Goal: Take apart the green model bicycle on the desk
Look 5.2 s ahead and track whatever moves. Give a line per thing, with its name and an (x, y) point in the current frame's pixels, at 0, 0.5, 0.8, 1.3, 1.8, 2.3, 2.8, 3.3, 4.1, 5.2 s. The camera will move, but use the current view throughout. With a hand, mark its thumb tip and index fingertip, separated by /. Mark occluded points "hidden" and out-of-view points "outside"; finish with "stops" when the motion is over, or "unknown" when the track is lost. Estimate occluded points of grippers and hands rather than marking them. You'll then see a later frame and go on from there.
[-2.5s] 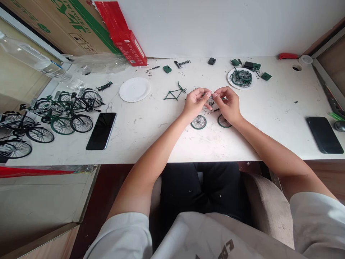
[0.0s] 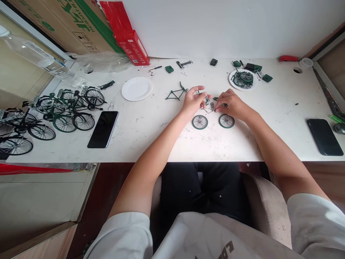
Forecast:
small black screwdriver: (217, 109) (221, 92) (220, 96) (219, 96) (219, 95) (219, 95) (218, 97) (218, 98) (220, 96) (221, 99)
right hand: (214, 110)/(215, 111) (221, 91)/(218, 93) (217, 95)/(215, 96) (217, 95)/(215, 97) (216, 95)/(215, 97) (216, 94)/(215, 97) (215, 96)/(213, 97) (213, 97)/(215, 101) (215, 99)/(217, 97) (218, 95)/(220, 105)

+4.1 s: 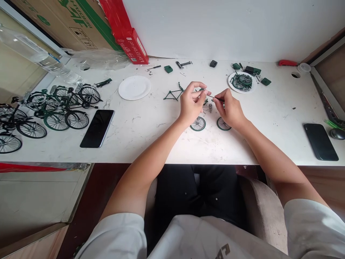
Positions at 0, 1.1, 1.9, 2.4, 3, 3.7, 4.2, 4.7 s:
right hand: (213, 101)/(215, 99) (216, 97)/(218, 107) (214, 99)/(215, 100) (214, 99)/(216, 101) (217, 97)/(216, 96) (218, 96)/(217, 103) (216, 99)/(216, 98) (215, 99)/(214, 96)

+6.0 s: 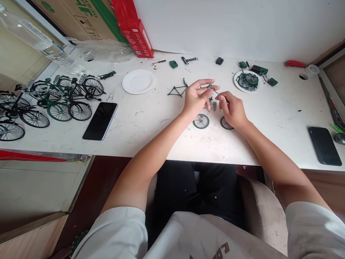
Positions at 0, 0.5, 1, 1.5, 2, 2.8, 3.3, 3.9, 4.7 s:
green model bicycle fork and handlebar assembly: (210, 87) (210, 89) (209, 87) (208, 91) (204, 87) (214, 95) stops
left hand: (217, 86)/(213, 83) (217, 88)/(215, 83) (219, 86)/(214, 86) (219, 87)/(213, 91) (210, 85)/(208, 85) (218, 90)/(216, 79) (219, 91)/(216, 82) (215, 87)/(215, 83) (217, 89)/(216, 81)
right hand: (220, 96)/(218, 101) (220, 85)/(219, 105) (220, 97)/(218, 103) (219, 84)/(219, 104) (222, 83)/(223, 99) (212, 103)/(219, 100) stops

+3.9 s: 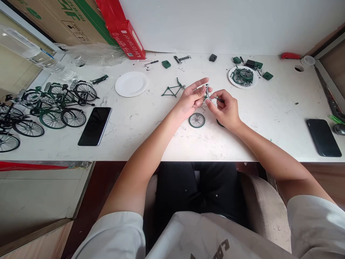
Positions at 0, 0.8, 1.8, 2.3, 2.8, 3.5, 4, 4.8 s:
green model bicycle fork and handlebar assembly: (207, 94) (208, 93) (210, 97) (210, 92) (204, 85) (209, 86) (208, 86) (209, 93)
small black screwdriver: (219, 99) (219, 99) (221, 98) (221, 97) (233, 80) (222, 87) (222, 89) (224, 93)
left hand: (208, 85)/(208, 80) (210, 86)/(209, 78) (213, 98)/(211, 84) (216, 99)/(211, 89) (212, 87)/(207, 83) (215, 88)/(211, 86) (216, 90)/(211, 90) (218, 95)/(209, 94)
right hand: (204, 100)/(213, 100) (204, 101)/(212, 101) (208, 97)/(214, 98) (210, 99)/(211, 98) (235, 85)/(223, 80) (223, 88)/(220, 88) (222, 89)/(220, 88) (228, 91)/(227, 79)

